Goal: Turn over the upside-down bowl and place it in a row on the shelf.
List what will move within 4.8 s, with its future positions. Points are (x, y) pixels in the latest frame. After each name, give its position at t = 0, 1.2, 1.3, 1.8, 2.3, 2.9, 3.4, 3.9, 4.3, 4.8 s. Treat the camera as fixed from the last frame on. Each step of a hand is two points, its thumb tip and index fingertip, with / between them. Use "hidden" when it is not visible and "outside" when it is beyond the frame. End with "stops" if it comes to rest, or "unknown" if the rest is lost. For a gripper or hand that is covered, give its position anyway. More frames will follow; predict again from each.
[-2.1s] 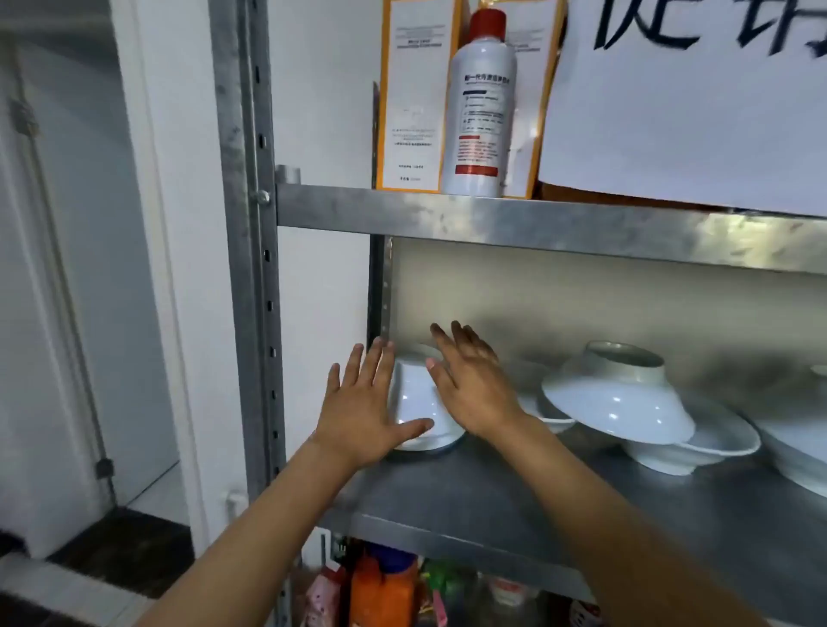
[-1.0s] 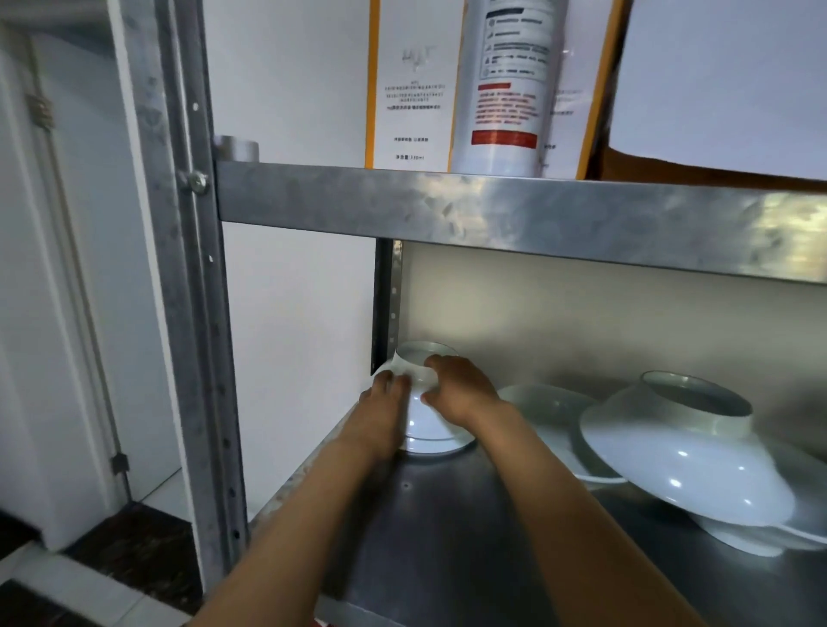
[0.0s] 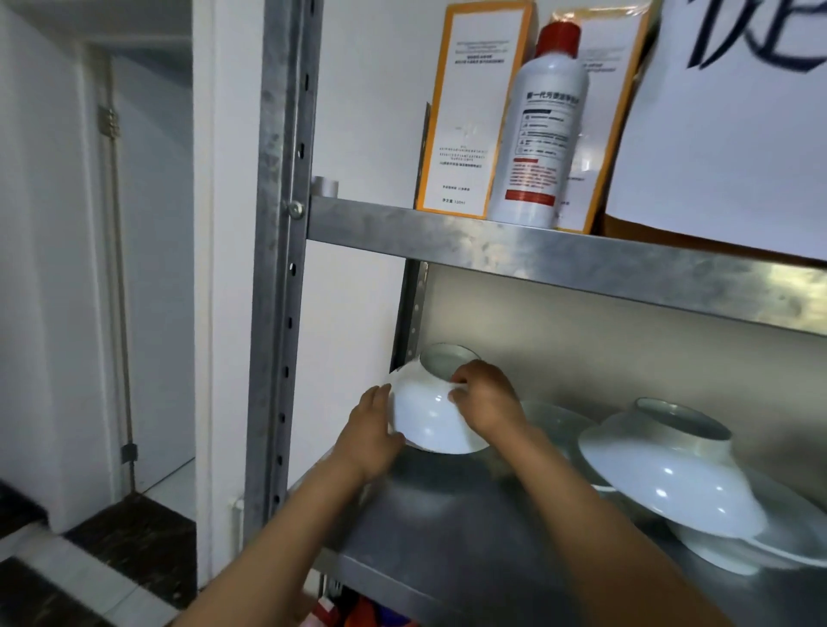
white ceramic bowl: (435, 403) (448, 384) (454, 376) (438, 468) (429, 506) stops
left hand: (413, 425)/(398, 393) (391, 406)/(403, 411) (385, 397)/(390, 408) (348, 437)/(353, 442) (333, 479)/(345, 483) (388, 411)/(369, 431) (418, 393)/(408, 366) (400, 365)/(392, 373) (395, 369)/(395, 365) (389, 372)/(387, 374)
right hand: (456, 385)/(455, 377) (509, 396)/(490, 385) (514, 399)/(493, 392) (521, 389)/(509, 384) (486, 397)/(474, 397) (462, 394)/(452, 395) (468, 384)/(457, 367) (448, 376)/(444, 359) (430, 391)/(440, 377) (434, 403)/(445, 402)

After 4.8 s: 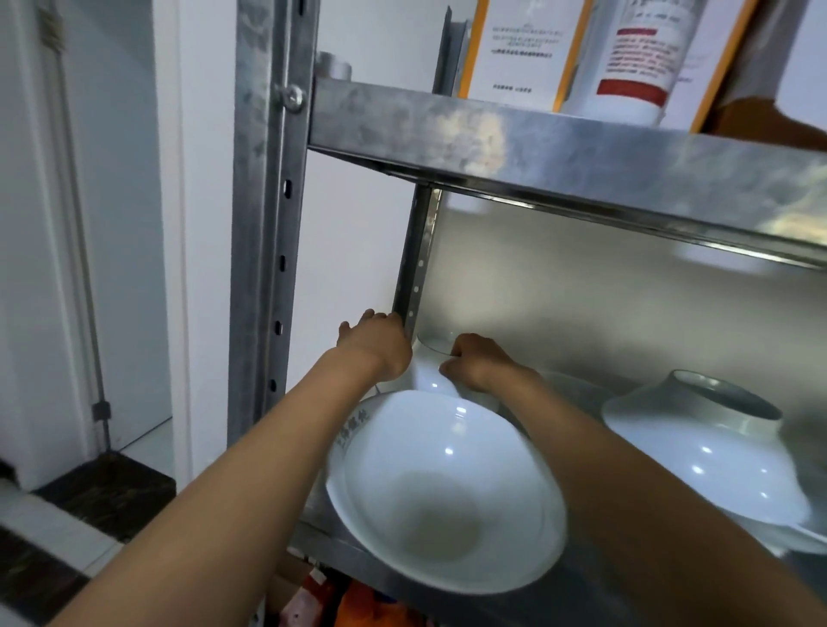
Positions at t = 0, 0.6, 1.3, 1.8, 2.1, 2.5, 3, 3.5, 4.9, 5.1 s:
white ceramic bowl: (429, 370) (448, 337) (473, 283) (453, 351) (449, 366) (457, 362) (465, 362) (446, 358) stops
white ceramic bowl: (711, 446) (711, 446) (711, 446) (711, 446) (711, 446) (711, 446) (711, 446) (711, 446) (711, 428) (733, 429)
left hand: (394, 332)/(391, 335) (410, 291)/(392, 286) (439, 309)/(440, 320) (440, 335)/(443, 326) (431, 360)/(430, 348) (427, 386)/(436, 393) (455, 367)/(463, 367) (385, 447)/(408, 373) (753, 450)/(706, 397) (811, 435)/(692, 411)
right hand: (443, 368)/(455, 368) (466, 316)/(477, 328) (494, 301)/(476, 313) (577, 331)/(571, 335) (574, 332)/(561, 325) (554, 350)/(544, 346) (550, 354)/(537, 344) (581, 360)/(566, 347) (818, 424)/(814, 410) outside

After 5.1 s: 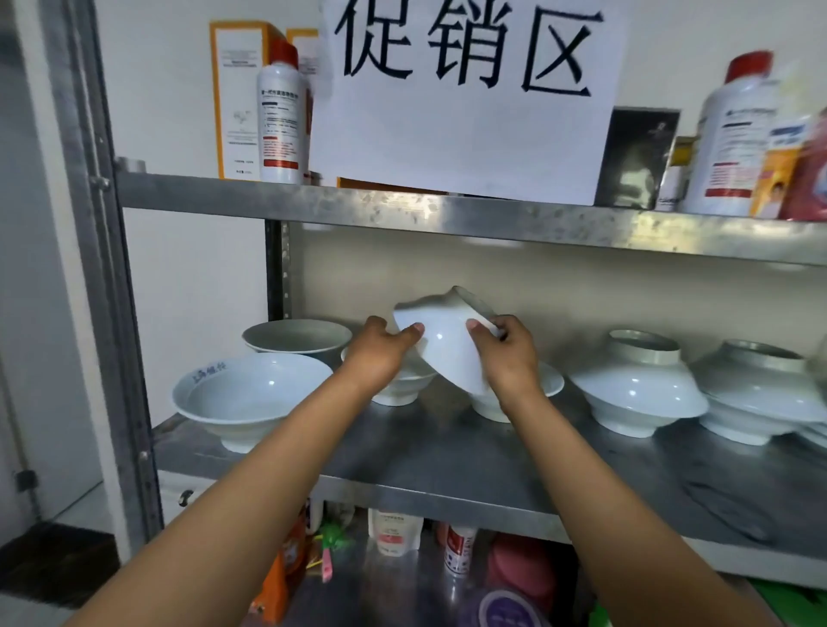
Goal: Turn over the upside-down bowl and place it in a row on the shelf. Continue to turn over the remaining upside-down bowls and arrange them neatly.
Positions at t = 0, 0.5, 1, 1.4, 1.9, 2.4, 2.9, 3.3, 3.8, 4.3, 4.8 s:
white ceramic bowl: (450, 340) (446, 376) (448, 379) (423, 414) (400, 426) (397, 412) (384, 412) stops
white ceramic bowl: (640, 374) (640, 374) (640, 374) (640, 374) (640, 374) (640, 374) (640, 374) (640, 374) (640, 374) (614, 370) (624, 372)
left hand: (422, 321)/(394, 327) (465, 331)/(460, 332) (415, 381)/(451, 360) (386, 466)/(433, 429) (347, 498)/(394, 455) (352, 462)/(395, 435) (417, 404)/(431, 372) (478, 391)/(485, 352) (546, 398)/(547, 364) (562, 404)/(563, 365) (578, 406)/(579, 367)
right hand: (474, 318)/(480, 324) (480, 367)/(467, 387) (518, 389)/(510, 395) (511, 375)/(500, 375) (479, 377)/(466, 377) (491, 389)/(488, 377) (507, 386)/(496, 378) (556, 400)/(543, 376) (633, 353)/(659, 325) (629, 355)/(631, 348) (655, 349)/(639, 347)

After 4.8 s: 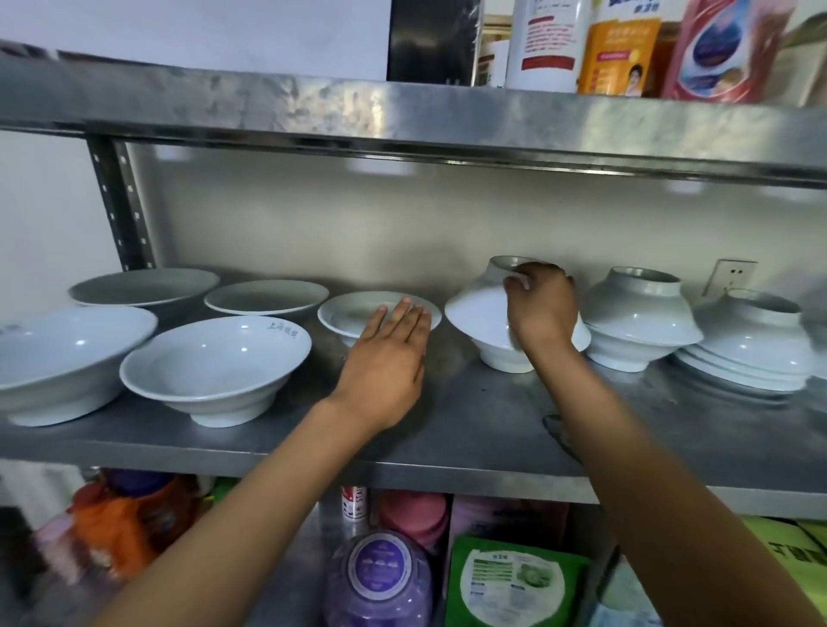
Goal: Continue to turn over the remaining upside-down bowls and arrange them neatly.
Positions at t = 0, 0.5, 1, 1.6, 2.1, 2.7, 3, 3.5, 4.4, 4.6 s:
white ceramic bowl: (509, 306) (484, 318) (476, 299) (417, 387) (398, 410) (392, 376) (394, 372) (377, 371) stops
left hand: (419, 344)/(427, 301) (444, 319)/(451, 332) (468, 317)/(458, 275) (415, 439)/(445, 392) (382, 470)/(417, 445) (373, 424)/(391, 421) (369, 421)/(384, 418) (496, 394)/(484, 329) (636, 355)/(605, 319) (625, 357)/(599, 322)
right hand: (515, 277)/(505, 277) (508, 303)/(508, 292) (506, 337)/(507, 338) (522, 358)/(514, 363) (469, 372)/(465, 366) (469, 346)/(464, 357) (473, 346)/(484, 376) (537, 347)/(532, 327) (636, 294)/(634, 284) (645, 291)/(643, 281)

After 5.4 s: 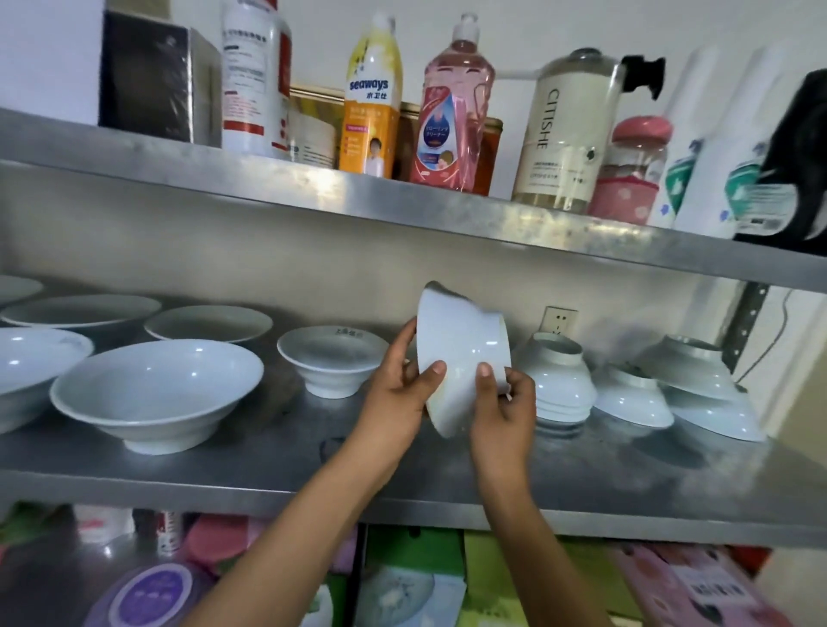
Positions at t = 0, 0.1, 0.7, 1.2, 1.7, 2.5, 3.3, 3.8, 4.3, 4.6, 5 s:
white ceramic bowl: (461, 358) (453, 358) (387, 395) (346, 435) (334, 414) (315, 400) stops
white ceramic bowl: (554, 367) (554, 367) (554, 367) (554, 367) (554, 367) (554, 367) (554, 367) (535, 366) (551, 347) (546, 349) (533, 345)
left hand: (443, 365)/(425, 319) (440, 368)/(428, 316) (371, 425)/(401, 392) (287, 485)/(354, 454) (301, 460)/(348, 450) (382, 412)/(385, 370) (533, 386)/(526, 358) (493, 383)/(476, 367) (517, 367)/(505, 338) (531, 362)/(523, 339) (525, 365)/(532, 329)
right hand: (484, 366)/(490, 369) (478, 372)/(480, 377) (419, 443)/(418, 445) (475, 404)/(463, 402) (435, 406)/(426, 403) (456, 403)/(456, 387) (560, 363)/(579, 344) (545, 356)/(557, 351) (559, 340)/(576, 335) (572, 349)/(586, 349) (554, 377)/(557, 381)

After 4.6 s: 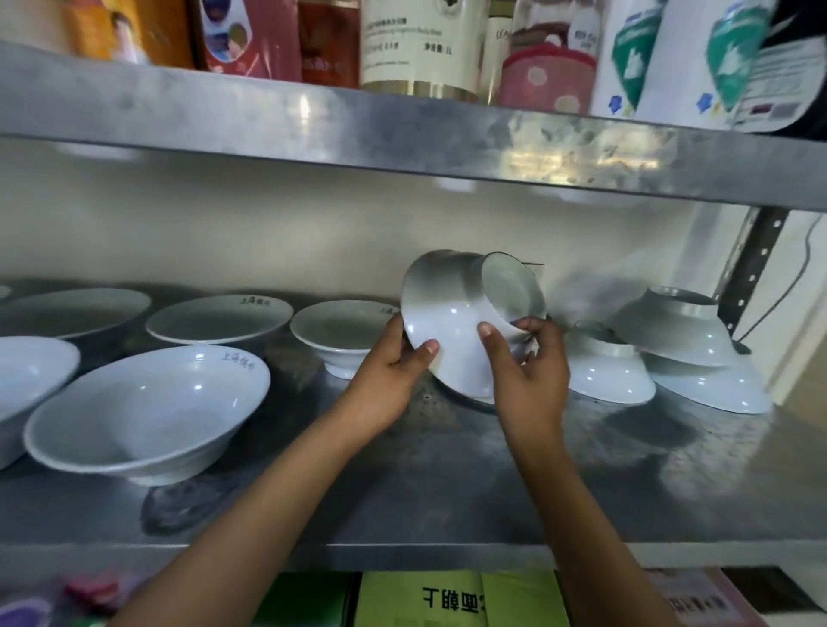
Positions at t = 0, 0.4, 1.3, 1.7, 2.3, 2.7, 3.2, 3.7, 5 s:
white ceramic bowl: (468, 323) (435, 324) (364, 421) (359, 419) (338, 419) stops
white ceramic bowl: (484, 389) (484, 389) (484, 389) (484, 389) (484, 389) (484, 389) (496, 356) (509, 326) (579, 344)
left hand: (433, 345)/(427, 314) (396, 358)/(403, 304) (278, 506)/(355, 448) (260, 520)/(343, 462) (409, 456)/(416, 385) (502, 404)/(475, 358) (518, 367)/(478, 338) (540, 375)/(497, 331) (570, 384)/(591, 356)
right hand: (488, 325)/(511, 322) (451, 368)/(468, 369) (468, 417)/(479, 369) (449, 431)/(468, 388) (499, 420)/(491, 367) (503, 368)/(518, 323) (506, 343)/(517, 331) (535, 321)/(549, 312) (630, 382)/(633, 385)

